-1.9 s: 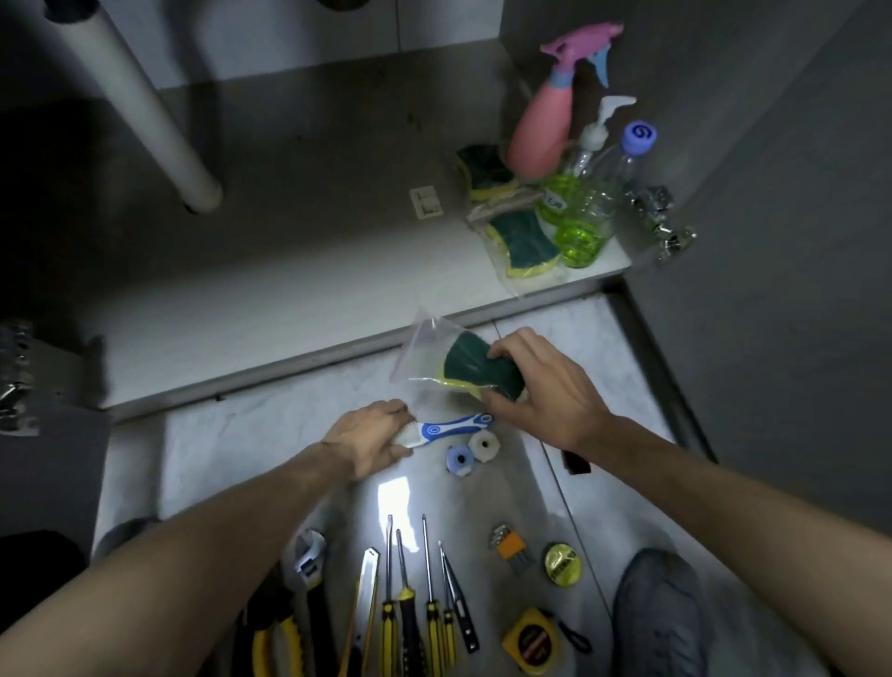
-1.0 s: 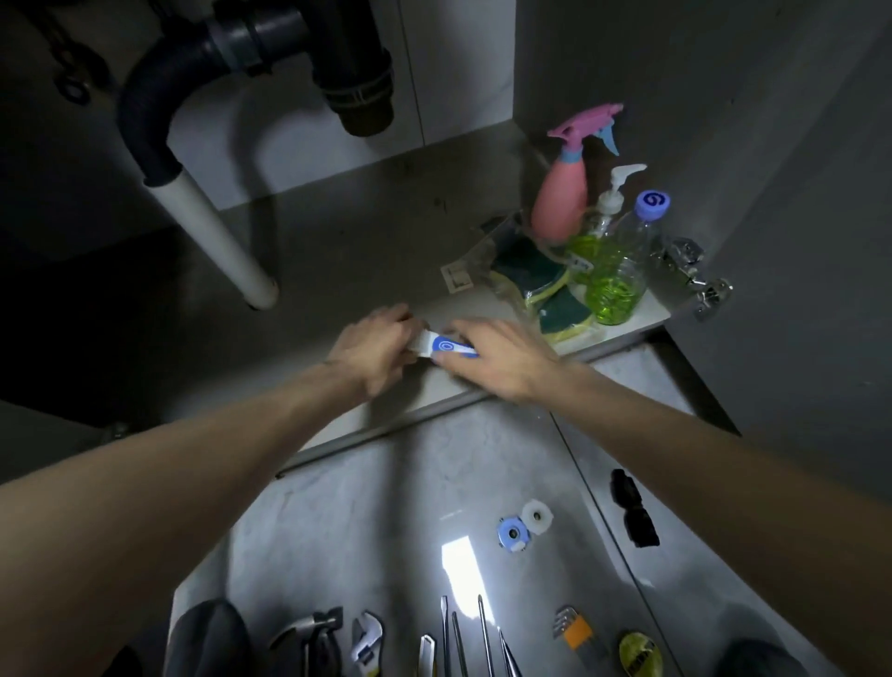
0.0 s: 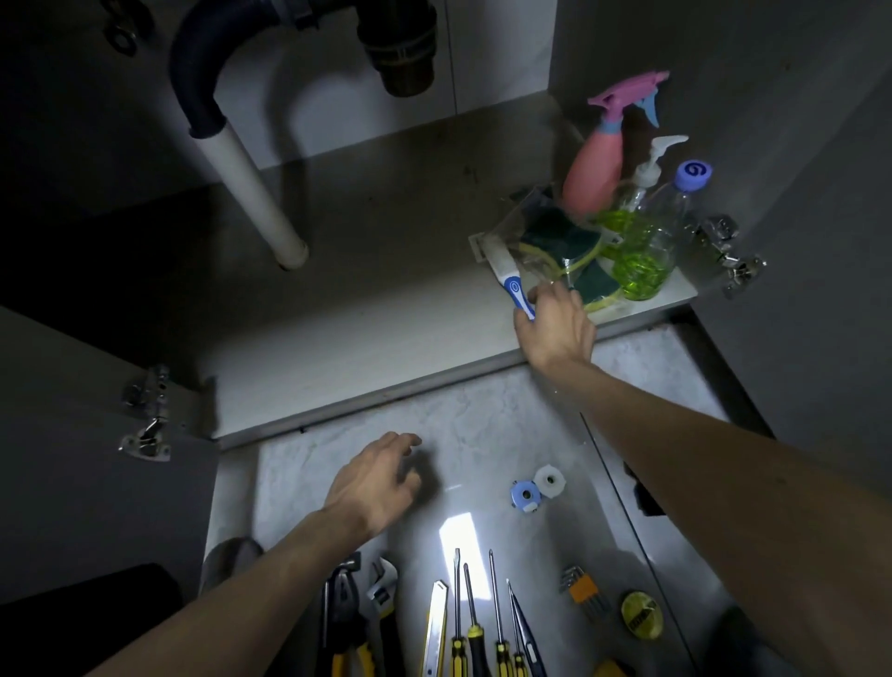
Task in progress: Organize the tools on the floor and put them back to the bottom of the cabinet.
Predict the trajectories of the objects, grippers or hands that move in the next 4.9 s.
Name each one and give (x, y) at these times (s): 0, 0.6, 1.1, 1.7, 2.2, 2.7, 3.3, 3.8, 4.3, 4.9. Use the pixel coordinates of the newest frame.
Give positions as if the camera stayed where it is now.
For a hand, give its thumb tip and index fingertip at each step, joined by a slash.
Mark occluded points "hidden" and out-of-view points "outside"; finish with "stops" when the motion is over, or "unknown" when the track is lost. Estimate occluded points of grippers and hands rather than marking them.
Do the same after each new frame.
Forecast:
small blue tape roll: (525, 496) (525, 496) (527, 493) (446, 349) (469, 274) (488, 259) stops
small white tape roll: (549, 480) (549, 480) (551, 480) (516, 382) (499, 310) (503, 294) stops
hex key set in orange holder: (583, 589) (583, 589) (583, 589) hidden hidden hidden hidden (591, 594) (594, 600) (523, 614)
left hand: (412, 468)/(419, 432) (450, 503)/(451, 488) (534, 510)/(522, 490) (460, 364)/(446, 347) (480, 290)/(472, 276) (498, 266)/(485, 261) (515, 416)/(528, 417) (592, 613)/(591, 584) (583, 611)/(593, 588) (528, 626)/(530, 621)
right hand: (522, 308)/(535, 299) (540, 345)/(538, 343) (567, 509)/(552, 453) (507, 399)/(507, 373) (494, 323)/(499, 293) (507, 306)/(509, 271) (581, 454)/(579, 459) (673, 589)/(684, 594) (645, 630)/(641, 590) (611, 667)/(607, 629)

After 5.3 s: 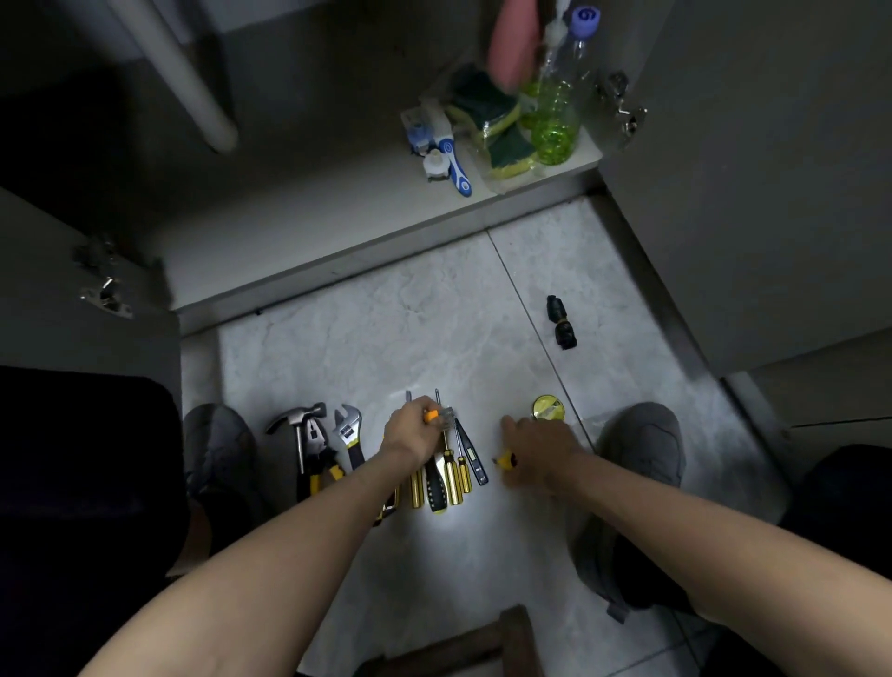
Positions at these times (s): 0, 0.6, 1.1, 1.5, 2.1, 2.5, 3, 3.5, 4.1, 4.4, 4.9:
hex key set in orange holder: (433, 415) (350, 198) (359, 177) (360, 165) stops
yellow tape measure: (507, 459) (414, 223) (395, 199) (385, 204) (383, 195) stops
electrical tape roll with yellow label: (548, 409) (548, 409) (548, 409) (548, 409) (548, 409) (548, 409) (550, 410) (475, 334) (393, 135) (356, 139) (346, 184)
small black flashlight: (560, 322) hidden hidden hidden hidden (561, 322) (558, 325) (517, 264) (430, 189) (411, 183) (417, 178)
left hand: (438, 415)/(441, 416) (344, 200)/(350, 194) (349, 166)/(353, 158) (373, 171)/(366, 154) (368, 156)/(363, 145) (479, 257)/(478, 252) (559, 429)/(550, 394) (491, 347)/(474, 324) (410, 145)/(389, 140) (374, 151)/(354, 144) (357, 192)/(343, 180)
right hand: (505, 473)/(508, 427) (407, 228)/(421, 197) (393, 220)/(399, 178) (374, 222)/(394, 192) (405, 209)/(412, 204) (572, 321)/(586, 334) (566, 331)/(577, 333) (524, 277)/(533, 277) (433, 195)/(443, 194) (415, 182)/(426, 183) (421, 190)/(432, 196)

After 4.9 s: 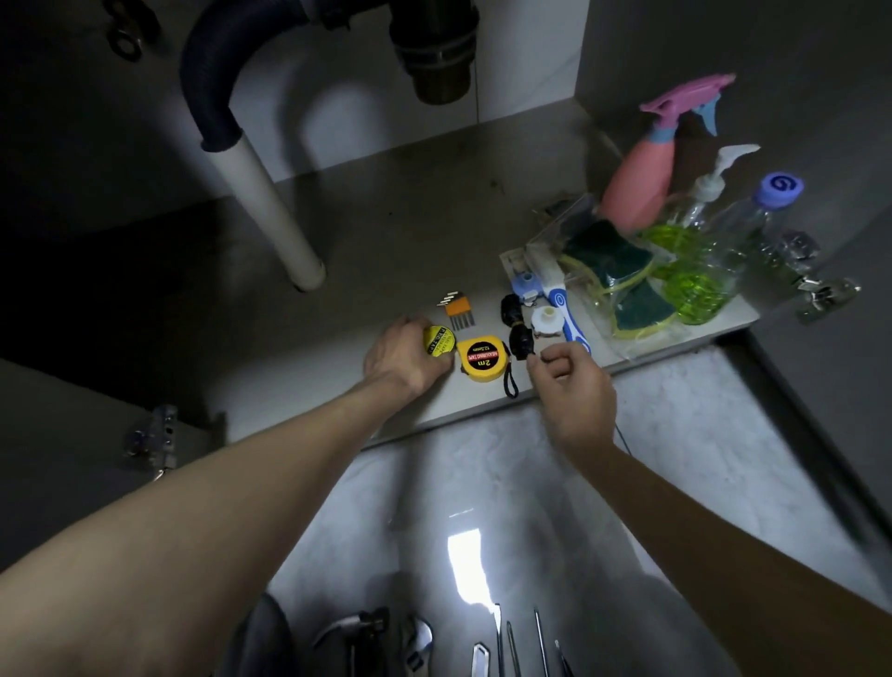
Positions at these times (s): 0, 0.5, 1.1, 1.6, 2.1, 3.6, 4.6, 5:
electrical tape roll with yellow label: (439, 341) (438, 332) (478, 283) (488, 287) stops
claw hammer with black handle: (353, 646) (353, 646) (353, 646) (353, 646) (353, 646) outside (316, 459) (271, 353)
yellow-handled pliers: outside outside outside outside outside outside (459, 555) (348, 355)
left hand: (451, 350)/(434, 333) (454, 345)/(432, 331) (492, 300)/(469, 288) (502, 297)/(473, 284) (438, 392)/(434, 380) outside (312, 532)/(309, 549) (255, 399)/(247, 405)
right hand: (532, 357)/(544, 363) (555, 436)/(551, 445) (474, 369)/(494, 341) (483, 369)/(498, 342) (548, 493)/(549, 507) outside (468, 554)/(454, 551) (316, 376)/(344, 357)

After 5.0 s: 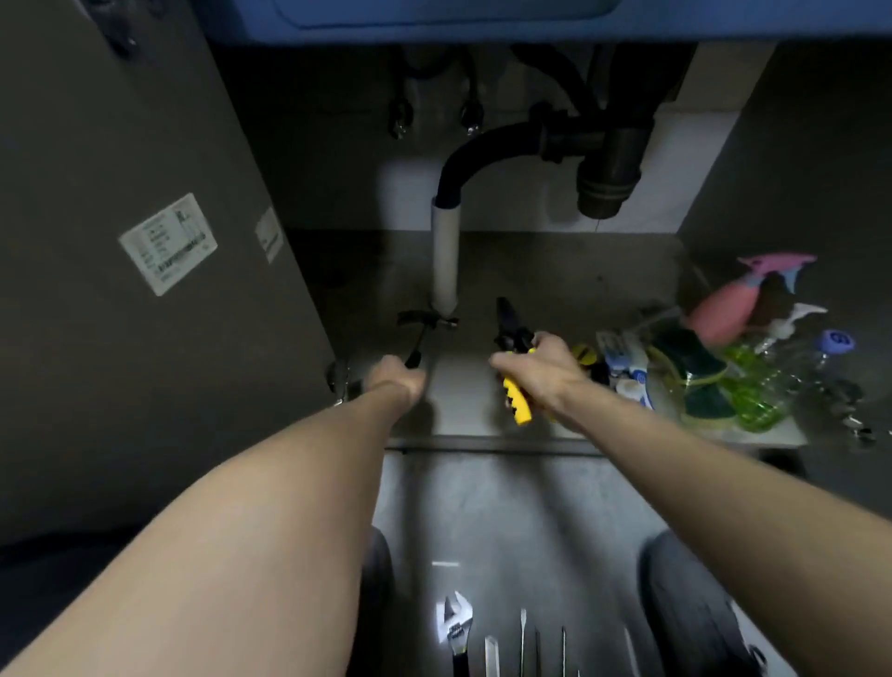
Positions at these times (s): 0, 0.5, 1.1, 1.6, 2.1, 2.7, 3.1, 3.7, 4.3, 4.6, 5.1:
claw hammer with black handle: (418, 349) (396, 361) (386, 362) stops
yellow-handled pliers: (514, 357) (460, 391) (450, 391) (437, 382) (417, 375) (410, 370) stops
adjustable wrench: (459, 645) (459, 645) (459, 645) (459, 645) (459, 645) (459, 645) (459, 645) (448, 666) (427, 569) (436, 489) (443, 376)
yellow utility knife: (492, 657) (492, 657) (492, 657) (492, 657) (492, 657) (492, 657) (492, 657) (492, 657) outside (488, 600) (522, 411)
left hand: (415, 374)/(399, 378) (403, 372)/(392, 377) (389, 372)/(382, 375) (381, 407)/(378, 405) (375, 425)/(373, 408) (390, 532)/(390, 516) (443, 643)/(440, 643) outside (439, 595)/(434, 601) (444, 509)/(441, 514) (451, 388)/(441, 391)
right hand: (488, 365)/(507, 359) (445, 393)/(469, 387) (443, 416)/(466, 386) (423, 409)/(451, 385) (402, 396)/(427, 373) (448, 425)/(449, 413) (535, 649)/(542, 673) outside outside (490, 577)/(500, 587) (514, 390)/(529, 402)

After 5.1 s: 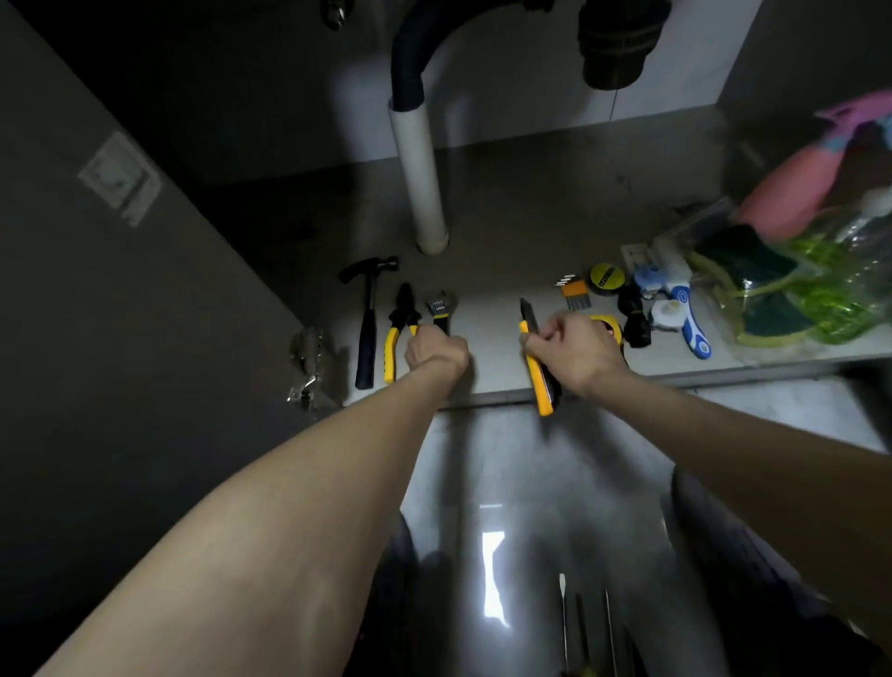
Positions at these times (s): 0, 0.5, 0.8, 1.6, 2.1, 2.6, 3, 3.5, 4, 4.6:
adjustable wrench: (442, 327) (448, 316) (441, 320) (422, 323) stops
yellow utility knife: (537, 359) (496, 327) (487, 330) (479, 331) (452, 334) (440, 331) stops
yellow flathead screwdriver: (564, 625) (564, 625) (564, 625) (564, 625) (564, 625) (564, 625) (564, 625) (557, 636) (501, 638) (482, 403)
screwdriver with thick black and yellow grip: (584, 649) (584, 649) (584, 649) (584, 649) (584, 649) (584, 649) (584, 649) (584, 649) (569, 649) (550, 477)
left hand: (450, 341)/(440, 345) (455, 337)/(442, 328) (438, 336)/(429, 337) (431, 330)/(420, 335) (399, 343)/(398, 343) (431, 438)/(434, 445) outside outside outside (480, 425)/(474, 424)
right hand: (524, 334)/(544, 346) (492, 334)/(517, 320) (488, 340)/(503, 328) (478, 339)/(494, 331) (451, 343)/(464, 340) (520, 418)/(518, 424) outside outside outside (551, 515)/(557, 520)

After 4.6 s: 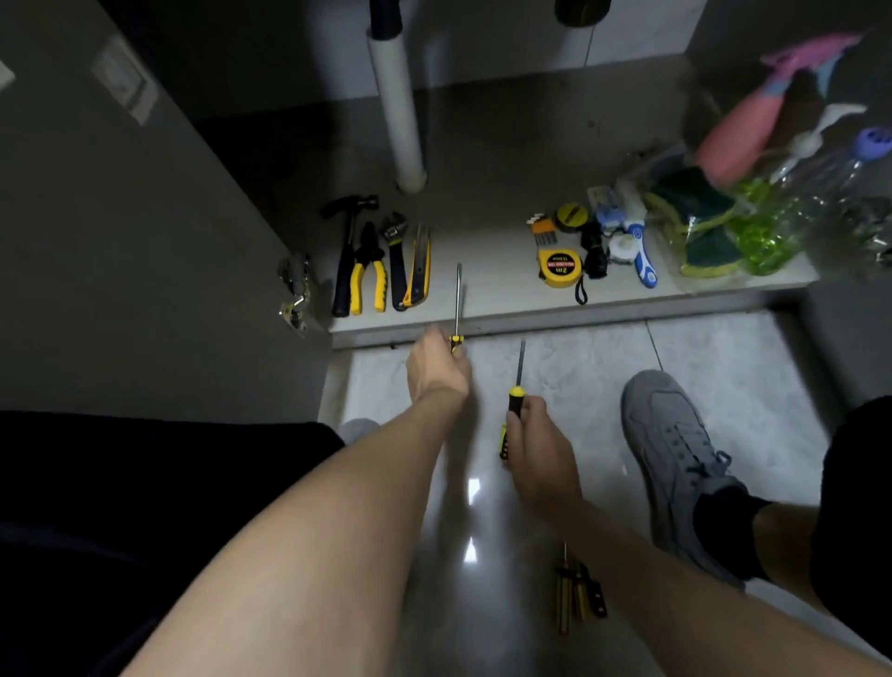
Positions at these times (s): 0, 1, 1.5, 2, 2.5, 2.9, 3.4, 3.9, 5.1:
yellow flathead screwdriver: (457, 335) (443, 263) (433, 264) (434, 256) stops
screwdriver with thick black and yellow grip: (516, 399) (487, 276) (482, 276) (458, 270) (448, 265) (443, 248) stops
long yellow Phillips screwdriver: (563, 579) (563, 579) (563, 579) (563, 579) (563, 579) (563, 579) (563, 579) (555, 555) (472, 263)
small yellow screwdriver: (580, 586) (580, 586) (580, 586) (580, 586) (580, 586) (580, 586) (580, 586) (578, 576) (520, 265)
left hand: (454, 344)/(448, 344) (445, 262)/(436, 262) (433, 263)/(426, 258) (393, 315)/(391, 314) (409, 383)/(409, 381) (466, 443)/(468, 453) (565, 598)/(550, 593) (566, 587)/(547, 585) (476, 271)/(457, 268)
right hand: (512, 415)/(518, 420) (480, 261)/(501, 264) (477, 274)/(493, 264) (450, 270)/(469, 264) (450, 281)/(459, 275) (538, 364)/(535, 378) (630, 612)/(624, 616) (598, 587)/(603, 594) (521, 272)/(527, 283)

